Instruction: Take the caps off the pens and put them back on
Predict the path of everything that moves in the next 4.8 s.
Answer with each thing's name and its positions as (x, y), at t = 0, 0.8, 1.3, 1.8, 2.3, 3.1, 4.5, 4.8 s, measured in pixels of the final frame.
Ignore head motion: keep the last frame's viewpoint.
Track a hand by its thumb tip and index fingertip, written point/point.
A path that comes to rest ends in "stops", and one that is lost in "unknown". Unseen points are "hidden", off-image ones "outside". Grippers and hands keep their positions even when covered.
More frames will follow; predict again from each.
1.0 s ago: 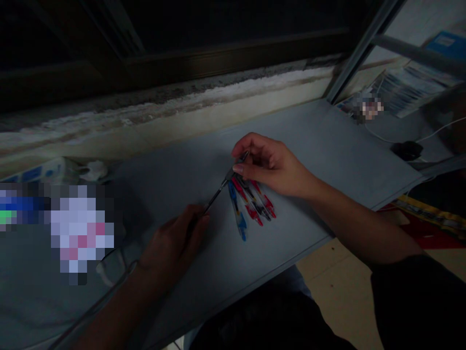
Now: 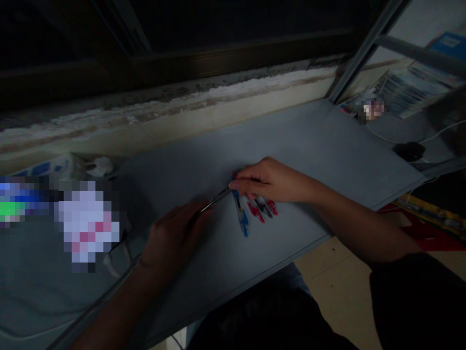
black pen: (216, 200) (232, 222) (231, 230) (233, 234) (229, 220) (230, 218) (228, 206) (229, 203)
left hand: (209, 214)/(210, 206) (239, 267)/(240, 255) (244, 272)/(240, 259) (235, 265)/(243, 256) (232, 256)/(242, 253) (240, 261)/(247, 248) (238, 261)/(244, 249) (237, 258)/(244, 250)
right hand: (230, 193)/(241, 194) (219, 200)/(245, 199) (219, 213)/(238, 209) (217, 212)/(239, 206) (220, 207)/(238, 205) (221, 206)/(237, 207) (218, 204)/(239, 204) (217, 202)/(240, 202)

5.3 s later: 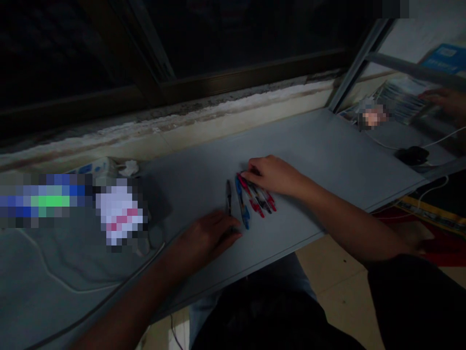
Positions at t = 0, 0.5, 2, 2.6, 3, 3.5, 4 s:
blue pen: (242, 203) (231, 205) (226, 205) stops
red pen: (251, 196) (235, 198) (233, 203) stops
black pen with gray grip: (257, 194) (240, 203) stops
red pen: (265, 195) (246, 206) (239, 195) (232, 197) (231, 192) (223, 190) (226, 184)
left hand: (238, 236)/(239, 232) (237, 229)/(241, 225) (228, 215)/(224, 214) (220, 215)/(218, 231) (215, 207)/(212, 223) (213, 205)/(211, 219) (218, 206)/(221, 206)
right hand: (243, 176)/(252, 178) (241, 194)/(233, 191) (225, 171)/(239, 208) (233, 211)/(243, 200) (233, 200)/(240, 187) (232, 178)/(239, 174) (237, 158)/(241, 156)

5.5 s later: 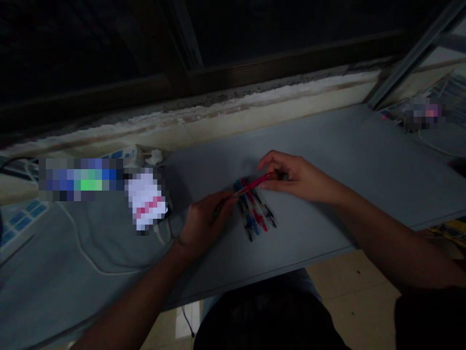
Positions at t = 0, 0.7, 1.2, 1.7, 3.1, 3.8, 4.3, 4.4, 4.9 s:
black pen with gray grip: (262, 204) (262, 204) (262, 204) (262, 204) (262, 204) (262, 204) (262, 204) (262, 204) (265, 193)
red pen: (247, 189) (256, 195) (274, 207) (266, 206) (256, 208) (257, 208) (285, 194) stops
left hand: (234, 201)/(237, 199) (237, 207)/(239, 199) (264, 241)/(269, 232) (264, 244)/(262, 233) (268, 246)/(262, 244) (268, 251)/(267, 242) (250, 221)/(256, 215) (249, 218)/(254, 214) (253, 220)/(255, 212)
right hand: (259, 185)/(265, 184) (260, 181)/(273, 195) (257, 185)/(266, 185) (252, 200)/(258, 199) (247, 201)/(257, 208) (248, 194)/(258, 206) (262, 180)/(263, 171) (258, 193)/(253, 184) (262, 205)/(251, 185)

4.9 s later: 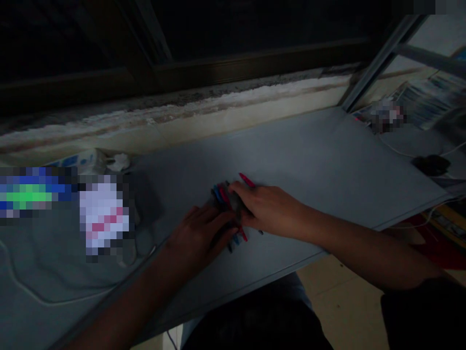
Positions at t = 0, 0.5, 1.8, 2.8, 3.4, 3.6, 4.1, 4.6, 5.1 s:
black pen with gray grip: (239, 202) (223, 195) (235, 214) (216, 202) (223, 195) (226, 188) (225, 202) (226, 199) (220, 200)
left hand: (232, 230)/(235, 221) (239, 239)/(227, 221) (220, 227)/(223, 229) (211, 212)/(217, 211) (211, 215)/(218, 215) (212, 215)/(218, 214) (214, 215)/(217, 214) (212, 214)/(215, 212) (209, 213)/(213, 212)
right hand: (242, 213)/(229, 191) (227, 203)/(223, 177) (228, 196)/(257, 218) (238, 184)/(243, 181) (243, 182)/(248, 162) (248, 165)/(252, 149) (233, 184)/(246, 185) (237, 187)/(250, 190) (236, 190)/(253, 199)

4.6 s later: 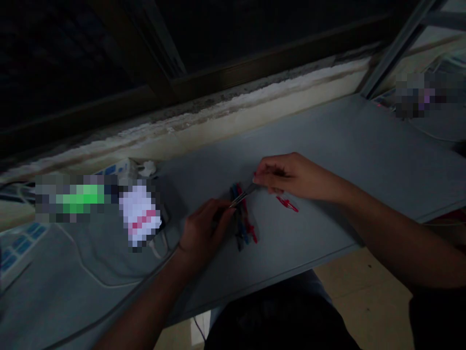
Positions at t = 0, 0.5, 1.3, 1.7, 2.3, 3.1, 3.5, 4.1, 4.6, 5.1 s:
black pen with gray grip: (242, 195) (237, 196) (251, 209) (258, 214) (273, 212) (277, 210) (274, 210) (270, 209) (280, 196) (278, 198)
left hand: (230, 210)/(232, 209) (227, 210)/(231, 209) (257, 252)/(263, 243) (258, 254)/(266, 246) (263, 253)/(270, 246) (259, 251)/(270, 251) (260, 249)/(271, 249) (261, 250)/(271, 252) (249, 225)/(252, 215) (260, 235)/(256, 225)
right hand: (252, 185)/(264, 187) (251, 187)/(268, 195) (246, 184)/(272, 194) (245, 185)/(268, 196) (244, 189)/(263, 198) (247, 195)/(264, 195) (248, 192)/(265, 194) (248, 192)/(266, 194) (260, 184)/(269, 185) (256, 195)/(261, 178)

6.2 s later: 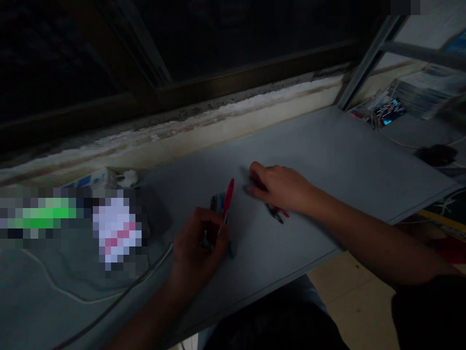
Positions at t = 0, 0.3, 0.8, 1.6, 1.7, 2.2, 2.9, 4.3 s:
red pen: (224, 213) (245, 225) (247, 223) (226, 205) (226, 206) (229, 204) (228, 204) (234, 210)
left hand: (225, 226)/(220, 227) (231, 239)/(233, 232) (226, 231)/(230, 250) (213, 218)/(220, 222) (213, 218)/(221, 221) (222, 222)/(224, 221) (222, 222)/(224, 224) (222, 223)/(223, 218)
right hand: (249, 192)/(251, 180) (232, 222)/(260, 219) (243, 230)/(260, 218) (241, 204)/(241, 189) (240, 195)/(246, 194) (241, 180)/(243, 177) (239, 189)/(242, 181) (235, 191)/(262, 205)

